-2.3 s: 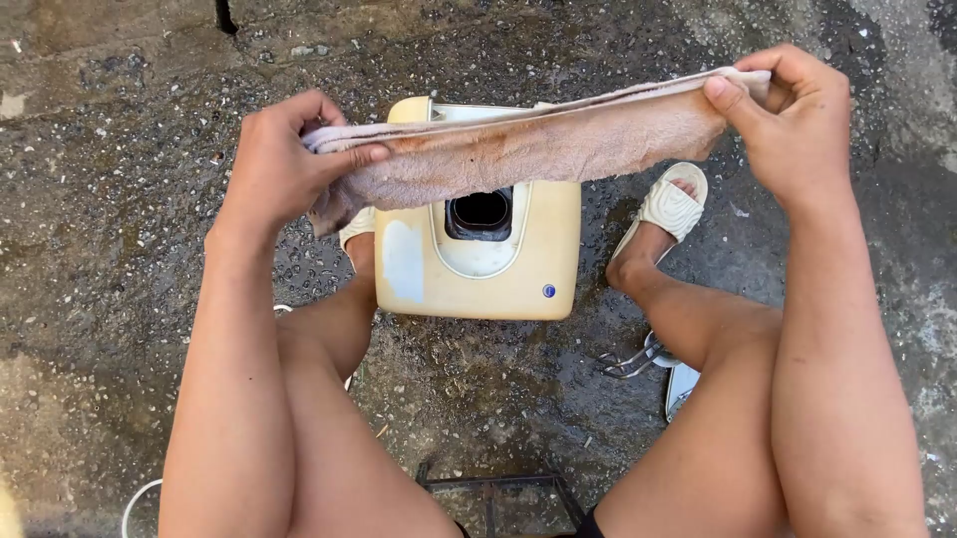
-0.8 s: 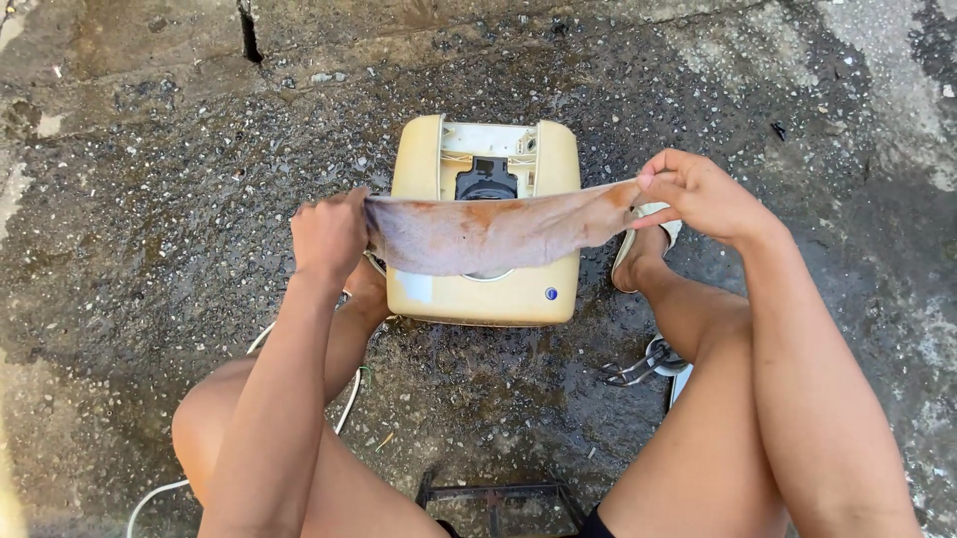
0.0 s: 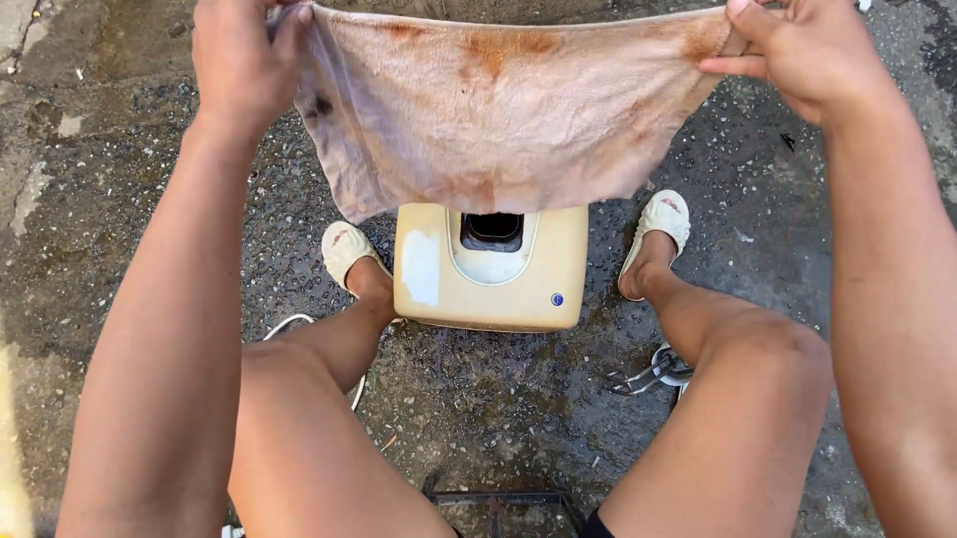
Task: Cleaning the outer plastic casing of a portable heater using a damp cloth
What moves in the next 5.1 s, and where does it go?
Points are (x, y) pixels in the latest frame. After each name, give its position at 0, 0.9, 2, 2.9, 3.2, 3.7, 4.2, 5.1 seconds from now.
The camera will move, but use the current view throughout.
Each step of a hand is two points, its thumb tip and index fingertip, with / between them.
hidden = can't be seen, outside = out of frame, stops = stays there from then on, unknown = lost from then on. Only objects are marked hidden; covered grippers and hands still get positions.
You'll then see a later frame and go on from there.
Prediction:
stained pale pink cloth: (508, 112) (488, 227) (489, 220) (485, 264) (490, 200) (486, 200) (487, 281) (486, 186)
left hand: (300, 18)/outside (374, 290)/(383, 273) (440, 202)/(406, 186) (440, 228)/(399, 214) (445, 151)/(407, 141) (443, 182)/(409, 161) (449, 277)/(415, 254) (455, 124)/(432, 133)
right hand: (737, 9)/outside (600, 285)/(598, 273) (531, 210)/(572, 189) (535, 239)/(578, 218) (533, 167)/(570, 147) (538, 186)/(574, 166) (548, 284)/(586, 266) (505, 139)/(542, 129)

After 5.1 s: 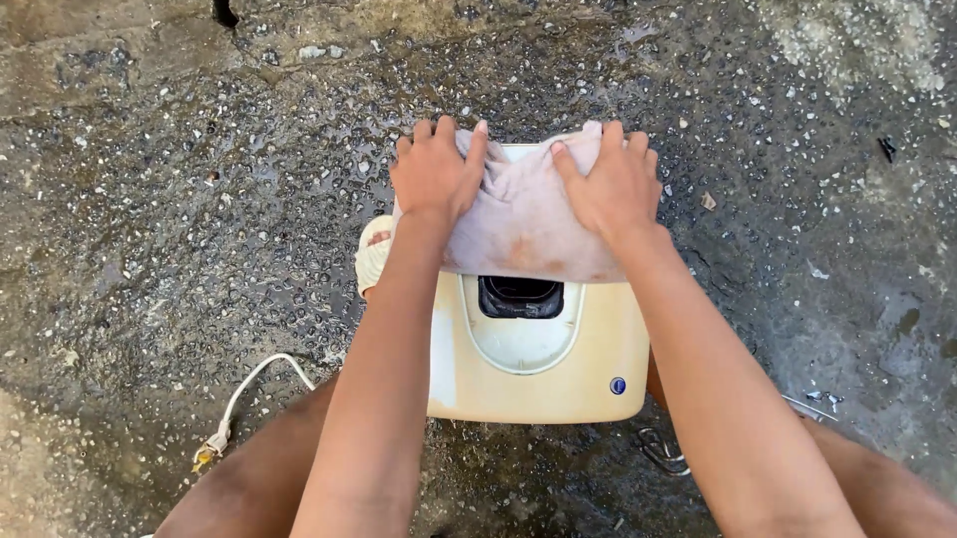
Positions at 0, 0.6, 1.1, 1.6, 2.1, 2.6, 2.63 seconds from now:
stained pale pink cloth: (523, 212) (528, 293) (536, 365) (639, 404) (682, 389) (619, 231) (619, 228)
yellowed plastic heater casing: (526, 284) (526, 284) (526, 284) (526, 284) (526, 284) (520, 303) (519, 300)
left hand: (487, 129)/(453, 132) (475, 274)/(433, 230) (491, 380)/(450, 338) (688, 482)/(691, 432) (456, 298)/(391, 265) (480, 321)/(409, 286) (482, 320)/(414, 284)
right hand: (555, 155)/(604, 136) (591, 285)/(641, 243) (613, 390)/(652, 357) (661, 416)/(652, 382) (760, 383)/(722, 342) (609, 248)/(638, 228) (610, 248)/(638, 226)

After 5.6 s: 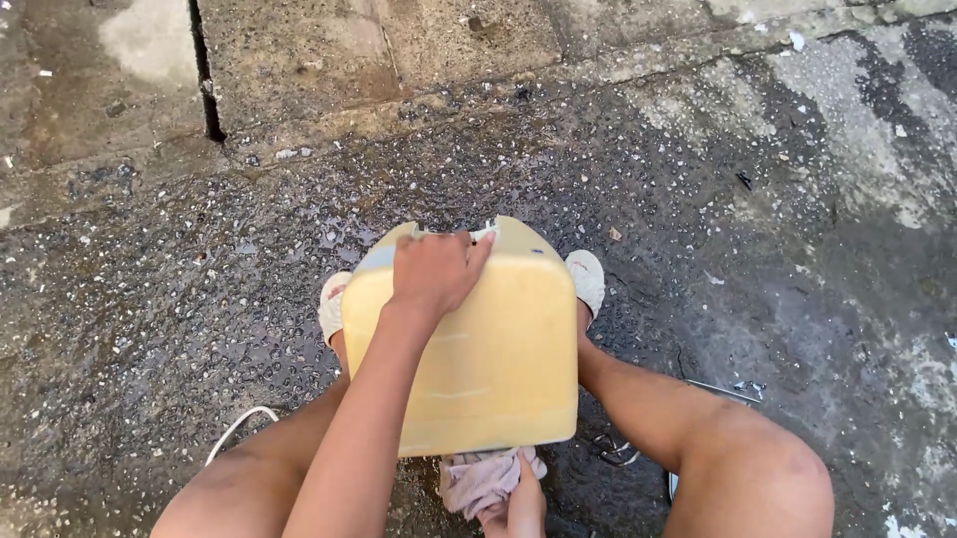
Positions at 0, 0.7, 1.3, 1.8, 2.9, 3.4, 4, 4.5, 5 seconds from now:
stained pale pink cloth: hidden (585, 382) (587, 399) (589, 404) (474, 247) (536, 300) (530, 354) (515, 280) (470, 172)
yellowed plastic heater casing: (464, 341) (447, 263) (450, 258) (455, 287) (461, 284) (465, 285) (456, 296) (435, 280) (454, 270)
left hand: (491, 239)/(466, 257) (457, 153)/(441, 165) (427, 168)/(399, 159) (384, 244)/(345, 255) (394, 288)/(362, 296) (399, 288)/(362, 298) (433, 332)/(403, 298) (451, 341)/(408, 303) (363, 293)/(355, 281)

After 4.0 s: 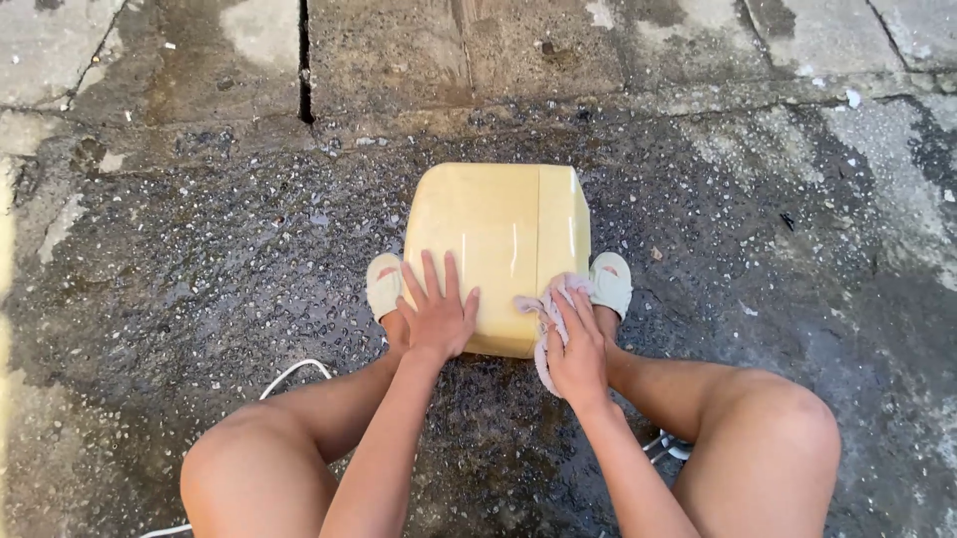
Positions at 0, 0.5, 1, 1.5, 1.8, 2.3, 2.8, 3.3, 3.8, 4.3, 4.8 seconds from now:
stained pale pink cloth: (556, 314) (550, 253) (522, 160) (426, 255) (485, 283) (418, 276) (553, 307) (571, 296) (534, 330) (556, 350) (557, 309)
yellowed plastic heater casing: (496, 259) (481, 239) (497, 235) (498, 242) (484, 238) (498, 234) (477, 237) (469, 241) (471, 254) (468, 251) (459, 258)
left hand: (474, 284)/(451, 255) (489, 291)/(455, 257) (418, 245)/(411, 238) (364, 260)/(399, 249) (369, 263)/(396, 256) (363, 284)/(412, 280) (434, 275)/(397, 247) (457, 272)/(439, 242) (443, 273)/(443, 234) (447, 279)/(445, 243) (469, 268)/(459, 236)
right hand: (556, 323)/(556, 286) (543, 252)/(547, 223) (515, 164)/(515, 143) (425, 273)/(412, 247) (481, 299)/(473, 268) (422, 305)/(407, 278) (562, 308)/(570, 279) (589, 283)/(598, 271) (534, 321)/(559, 297) (582, 324)/(600, 319) (587, 303)/(593, 308)

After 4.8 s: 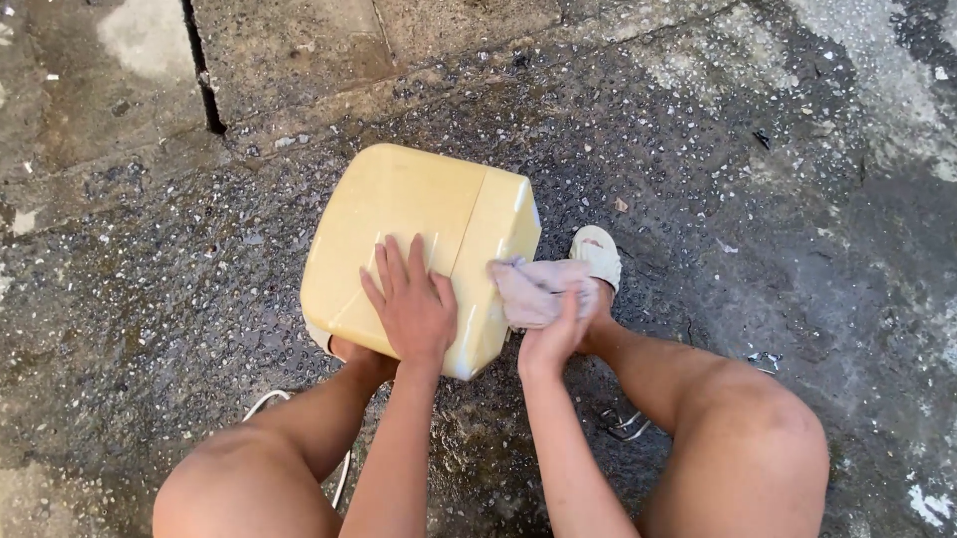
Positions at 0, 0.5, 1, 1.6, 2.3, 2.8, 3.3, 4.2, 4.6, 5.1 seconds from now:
stained pale pink cloth: (541, 291) (497, 348) (543, 195) (513, 315) (549, 328) (538, 325) (531, 253) (518, 276) stops
yellowed plastic heater casing: (422, 260) (419, 257) (415, 252) (414, 252) (408, 258) (414, 252) (438, 225) (451, 231) (458, 229) (460, 229)
left hand: (433, 270)/(417, 235) (432, 271)/(412, 235) (431, 269)/(415, 233) (431, 271)/(411, 234) (406, 281)/(400, 236) (502, 227)/(487, 197) (513, 211)/(501, 195) (503, 212)/(498, 190) stops
right hand: (572, 282)/(582, 282) (476, 364)/(491, 348) (528, 198)/(534, 182) (503, 318)/(506, 300) (575, 312)/(578, 305) (560, 310)/(563, 298) (525, 262)/(529, 249) (514, 269)/(517, 264) stops

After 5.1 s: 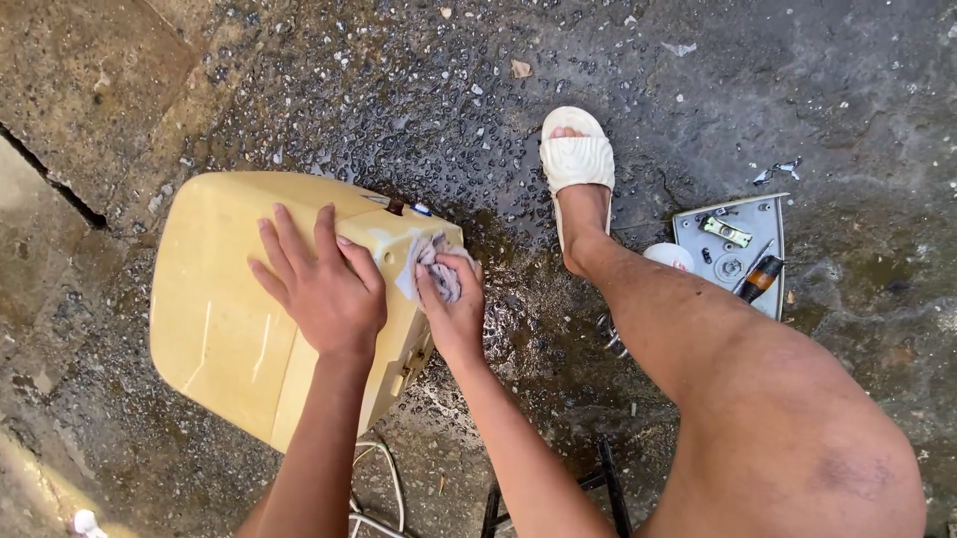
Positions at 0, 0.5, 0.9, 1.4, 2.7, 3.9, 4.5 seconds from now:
stained pale pink cloth: (437, 269) (443, 264) (440, 266) (438, 260) (470, 278) (450, 236) (491, 290)
left hand: (343, 241)/(329, 208) (341, 240)/(328, 206) (341, 238)/(326, 204) (338, 236)/(320, 208) (334, 234)/(316, 201) (346, 241)/(325, 212) (380, 343)/(376, 301)
right hand: (421, 266)/(430, 255) (424, 264)/(435, 248) (417, 275)/(433, 242) (424, 261)/(438, 236) (481, 252)/(480, 252) (437, 240)/(451, 227) (497, 278)/(506, 267)

